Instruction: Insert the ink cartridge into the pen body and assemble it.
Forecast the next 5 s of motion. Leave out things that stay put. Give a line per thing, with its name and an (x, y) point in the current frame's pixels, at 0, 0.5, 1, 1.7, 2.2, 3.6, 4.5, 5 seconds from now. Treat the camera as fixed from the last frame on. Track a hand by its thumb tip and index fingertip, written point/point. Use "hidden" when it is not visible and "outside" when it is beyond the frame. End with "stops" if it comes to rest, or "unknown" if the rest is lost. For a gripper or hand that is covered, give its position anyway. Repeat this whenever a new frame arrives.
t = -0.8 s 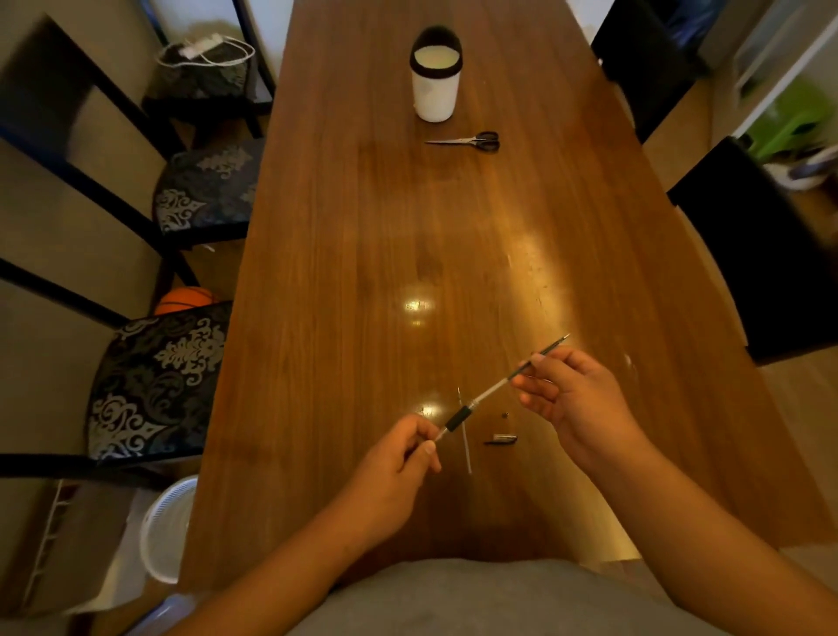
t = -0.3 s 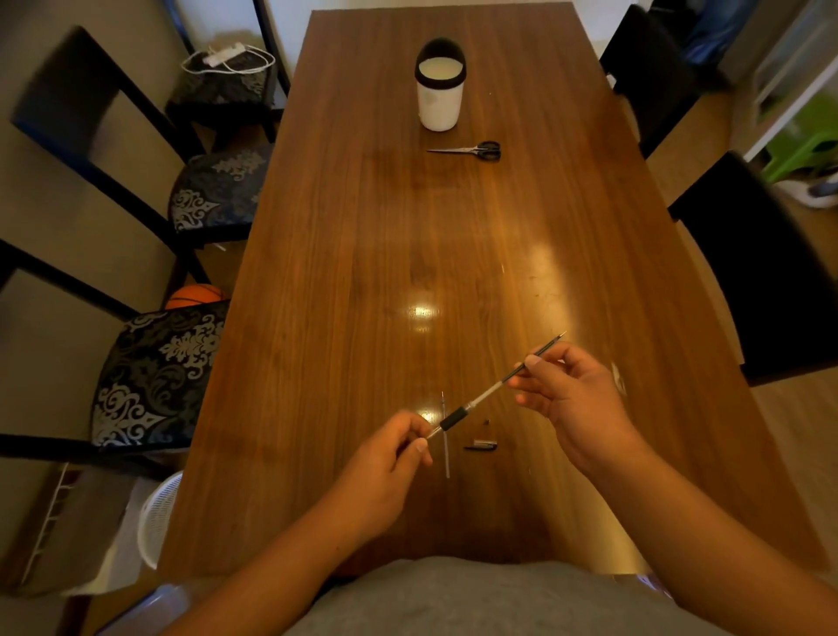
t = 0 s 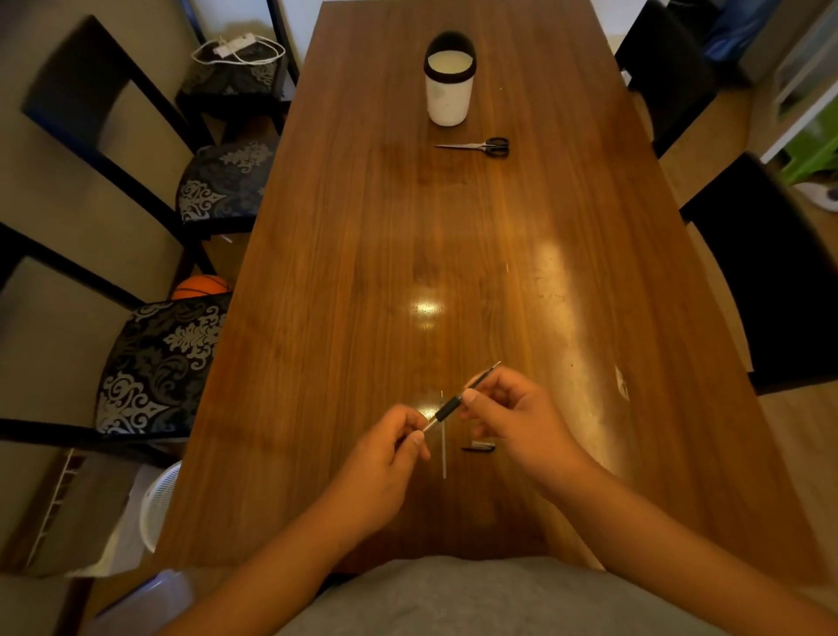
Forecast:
clear pen body with black grip: (431, 424) (392, 444) (389, 455) (420, 444) (445, 443) (452, 427) stops
small metal pen tip cone: (483, 423) (483, 423) (476, 416) (466, 405) (477, 402) (492, 379) stops
left hand: (420, 433)/(431, 437) (381, 455)/(392, 453) (377, 465)/(388, 466) (408, 454)/(422, 453) (435, 450)/(450, 457) (441, 430)/(460, 437) (441, 423)/(460, 432) (442, 428)/(455, 429)
right hand: (464, 395)/(464, 397) (496, 429)/(492, 409) (486, 419)/(484, 422) (468, 405)/(462, 407) (475, 397)/(469, 401) (486, 384)/(473, 377) (481, 385)/(470, 371) (483, 383)/(476, 385)

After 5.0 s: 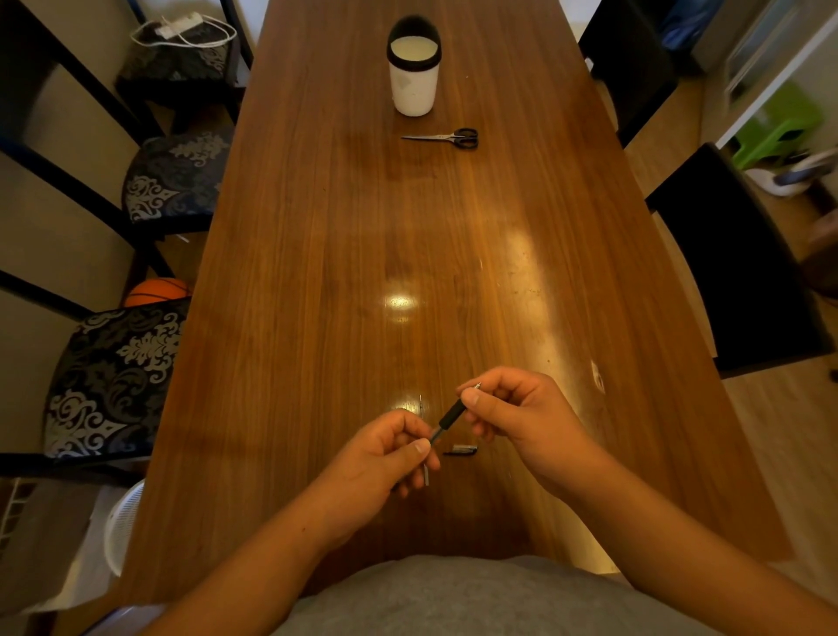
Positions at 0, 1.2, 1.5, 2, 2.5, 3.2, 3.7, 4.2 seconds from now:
clear pen body with black grip: (435, 437) (375, 452) (376, 454) (408, 452) (407, 451) (411, 441) (387, 460) (383, 464)
small metal pen tip cone: (475, 389) (407, 414) (409, 417) (447, 423) (450, 423) hidden hidden hidden
clear pen cap with black clip: (462, 450) (461, 450) (460, 441) (471, 410) (471, 414) (450, 410) (413, 421) (395, 424)
left hand: (424, 442)/(437, 443) (371, 463)/(372, 459) (373, 465)/(374, 459) (401, 461)/(406, 454) (401, 459)/(406, 452) (400, 448)/(409, 449) (385, 464)/(384, 464) (387, 465)/(379, 469)
right hand: (464, 395)/(457, 397) (465, 453)/(465, 433) (461, 444)/(463, 440) (472, 410)/(464, 409) (473, 408)/(466, 410) (452, 407)/(445, 408) (469, 461)/(476, 413) (495, 499)/(501, 440)

